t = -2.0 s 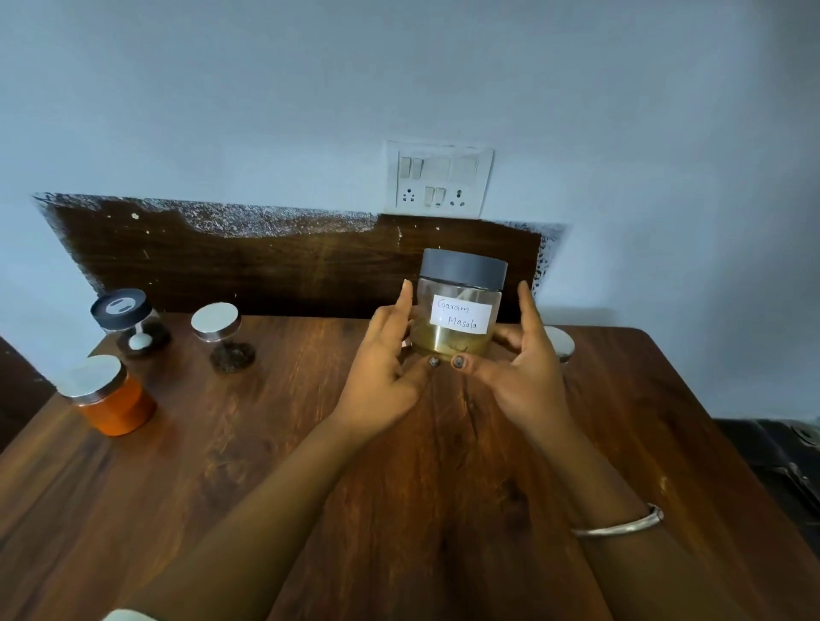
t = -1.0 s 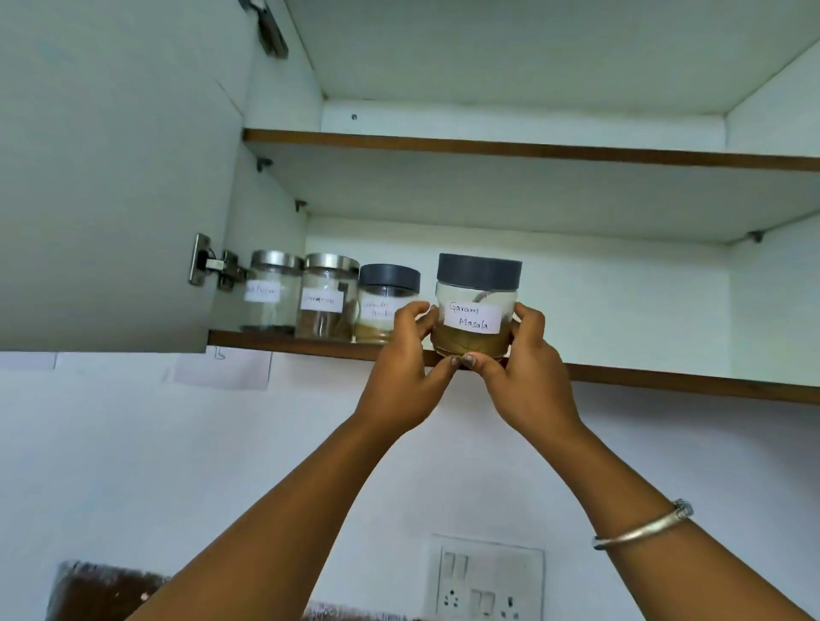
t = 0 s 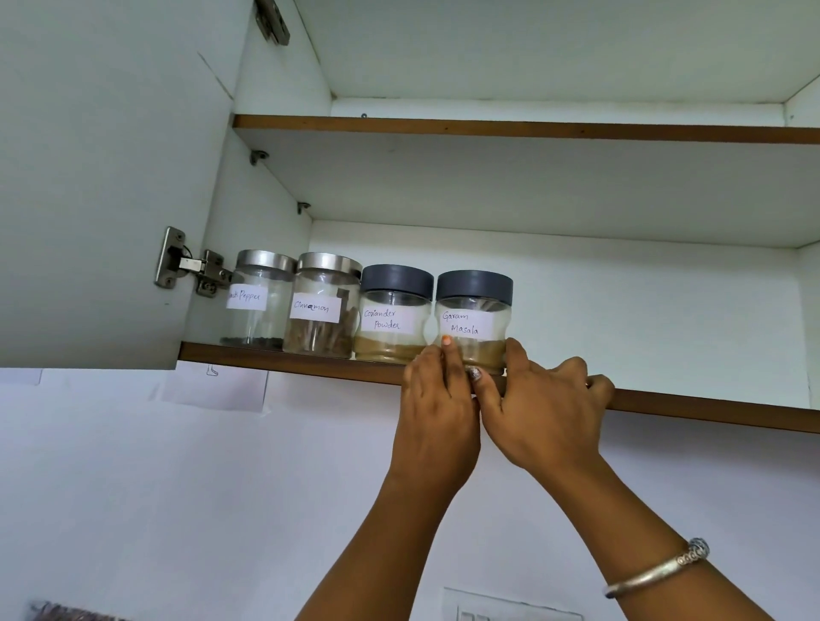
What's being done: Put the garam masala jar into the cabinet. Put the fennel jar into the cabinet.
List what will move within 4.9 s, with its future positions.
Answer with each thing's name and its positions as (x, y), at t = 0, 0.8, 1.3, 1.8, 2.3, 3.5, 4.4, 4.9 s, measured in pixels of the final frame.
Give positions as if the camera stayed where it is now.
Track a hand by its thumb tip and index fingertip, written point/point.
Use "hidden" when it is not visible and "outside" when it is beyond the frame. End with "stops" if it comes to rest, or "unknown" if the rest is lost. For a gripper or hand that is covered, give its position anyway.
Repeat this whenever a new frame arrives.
left hand: (464, 410)/(439, 354) (495, 453)/(464, 356) outside outside outside unknown
right hand: (479, 365)/(506, 345) (467, 427)/(503, 343) outside outside outside unknown

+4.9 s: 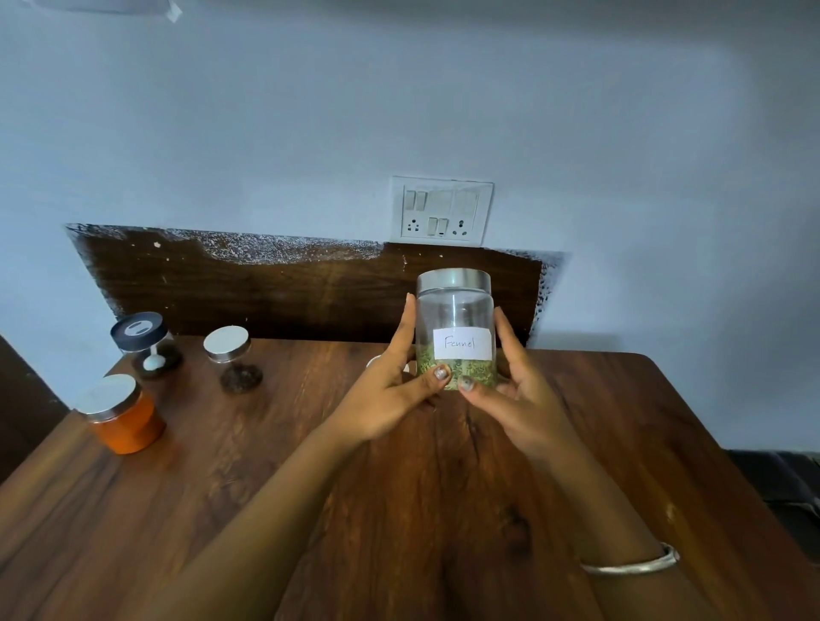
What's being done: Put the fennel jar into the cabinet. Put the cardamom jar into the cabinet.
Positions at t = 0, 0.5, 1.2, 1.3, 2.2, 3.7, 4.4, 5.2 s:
fennel jar with steel lid: (456, 329) (460, 320) outside outside outside outside stops
left hand: (449, 368)/(411, 288) (457, 378)/(418, 284) (535, 65)/outside outside outside outside outside (319, 26)/outside
right hand: (454, 391)/(489, 310) (463, 378)/(498, 295) (541, 97)/outside (555, 12)/outside outside outside outside (320, 14)/outside

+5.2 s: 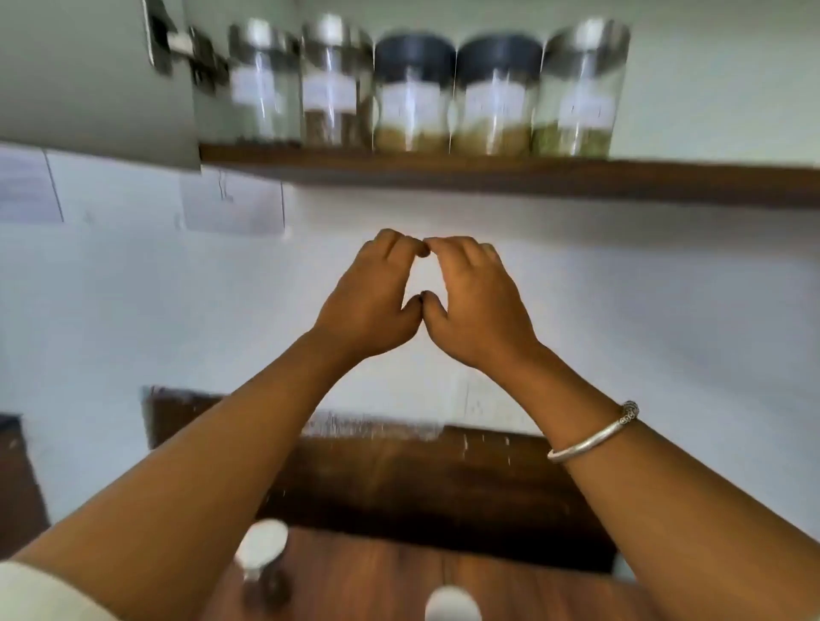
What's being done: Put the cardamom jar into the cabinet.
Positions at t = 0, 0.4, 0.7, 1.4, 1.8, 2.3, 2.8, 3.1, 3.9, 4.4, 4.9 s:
steel-lidded jar labeled cinnamon: (452, 607) (452, 607) outside outside outside outside outside outside outside (664, 540) (765, 126)
left hand: (422, 294)/(425, 247) outside/(434, 565) outside/(439, 618) outside/(436, 601) outside/(430, 610) outside outside outside outside (639, 614)/(581, 476) (677, 217)/(671, 98)
right hand: (427, 289)/(425, 241) outside/(439, 562) outside/(450, 615) outside/(493, 604) outside outside outside outside outside outside/(725, 501) (707, 227)/outside

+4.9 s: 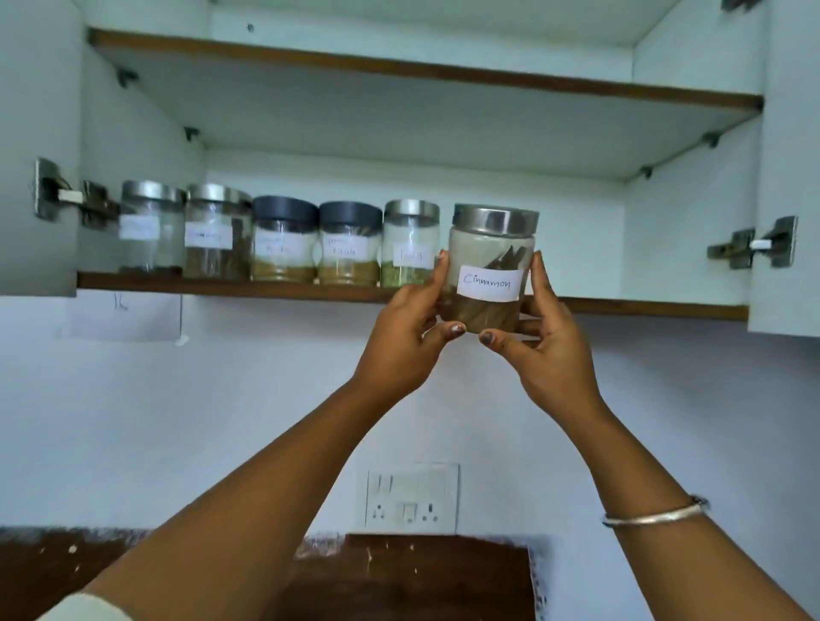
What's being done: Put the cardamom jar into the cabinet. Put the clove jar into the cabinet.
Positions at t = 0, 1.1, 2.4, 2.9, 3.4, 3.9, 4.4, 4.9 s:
steel-lidded jar labeled cinnamon: (487, 269) (468, 244) stops
left hand: (459, 323)/(436, 246) (456, 289)/(445, 252) (207, 595)/(211, 505) outside outside outside outside outside
right hand: (479, 330)/(536, 250) (478, 273)/(502, 280) (209, 597)/(227, 504) outside outside outside outside outside

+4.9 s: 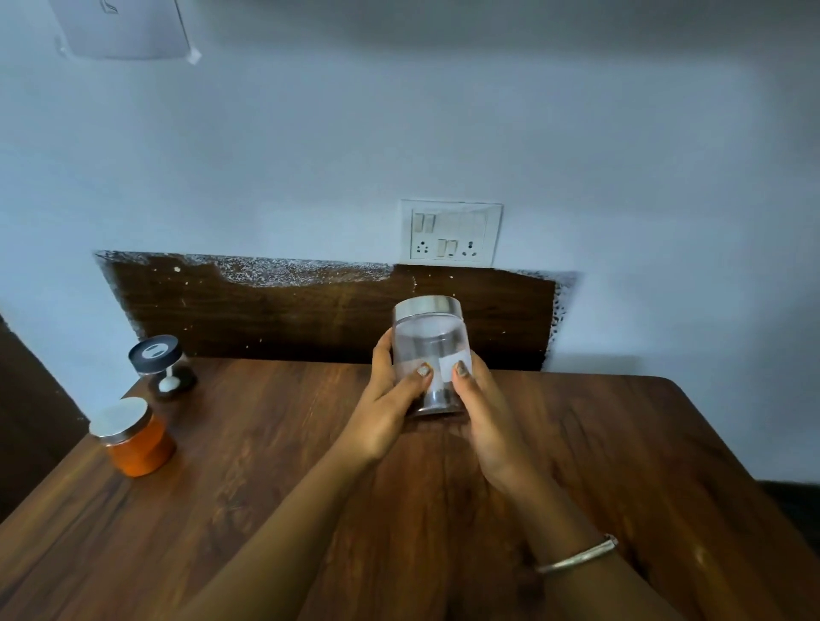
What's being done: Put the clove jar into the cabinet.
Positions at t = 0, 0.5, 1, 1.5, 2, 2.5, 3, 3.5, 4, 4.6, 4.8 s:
clove jar with steel lid: (432, 355) (425, 353) (441, 347) (454, 338) (610, 162) outside outside outside outside outside hidden
left hand: (428, 372)/(407, 327) (439, 387)/(410, 330) (436, 388)/(395, 323) (461, 387)/(405, 309) (603, 226)/(547, 110) outside outside outside outside (389, 228)/(381, 160) (277, 303)/(266, 245)
right hand: (441, 365)/(436, 344) (452, 364)/(462, 327) (441, 383)/(470, 330) (469, 396)/(497, 309) (603, 245)/(677, 129) outside outside outside outside (403, 245)/(406, 157) (271, 335)/(278, 258)

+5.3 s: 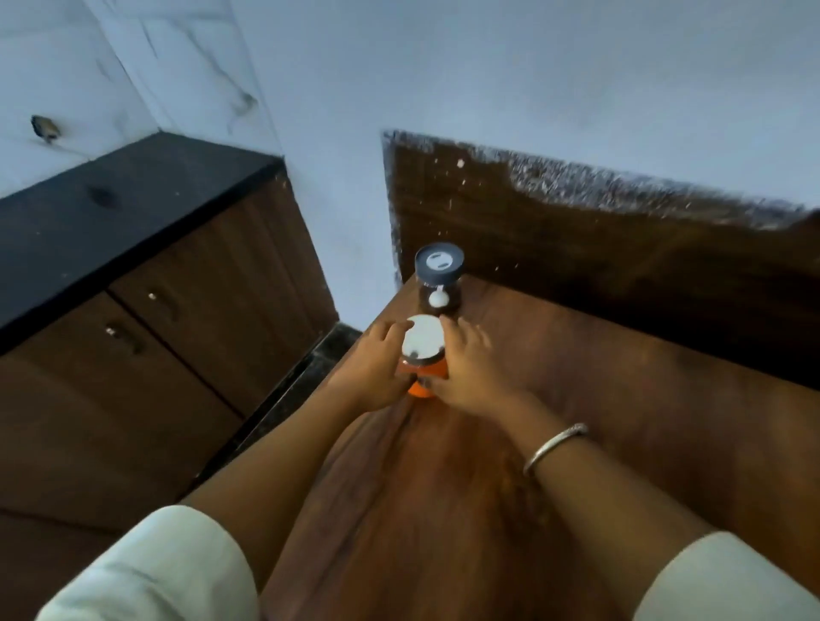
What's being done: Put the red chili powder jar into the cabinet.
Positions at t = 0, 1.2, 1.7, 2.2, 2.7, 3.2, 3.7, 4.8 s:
red chili powder jar: (424, 356) (663, 561) hidden hidden hidden hidden hidden hidden
left hand: (421, 369)/(411, 317) (644, 534)/(552, 368) outside outside unknown
right hand: (416, 373)/(446, 311) (641, 512)/(630, 414) outside unknown

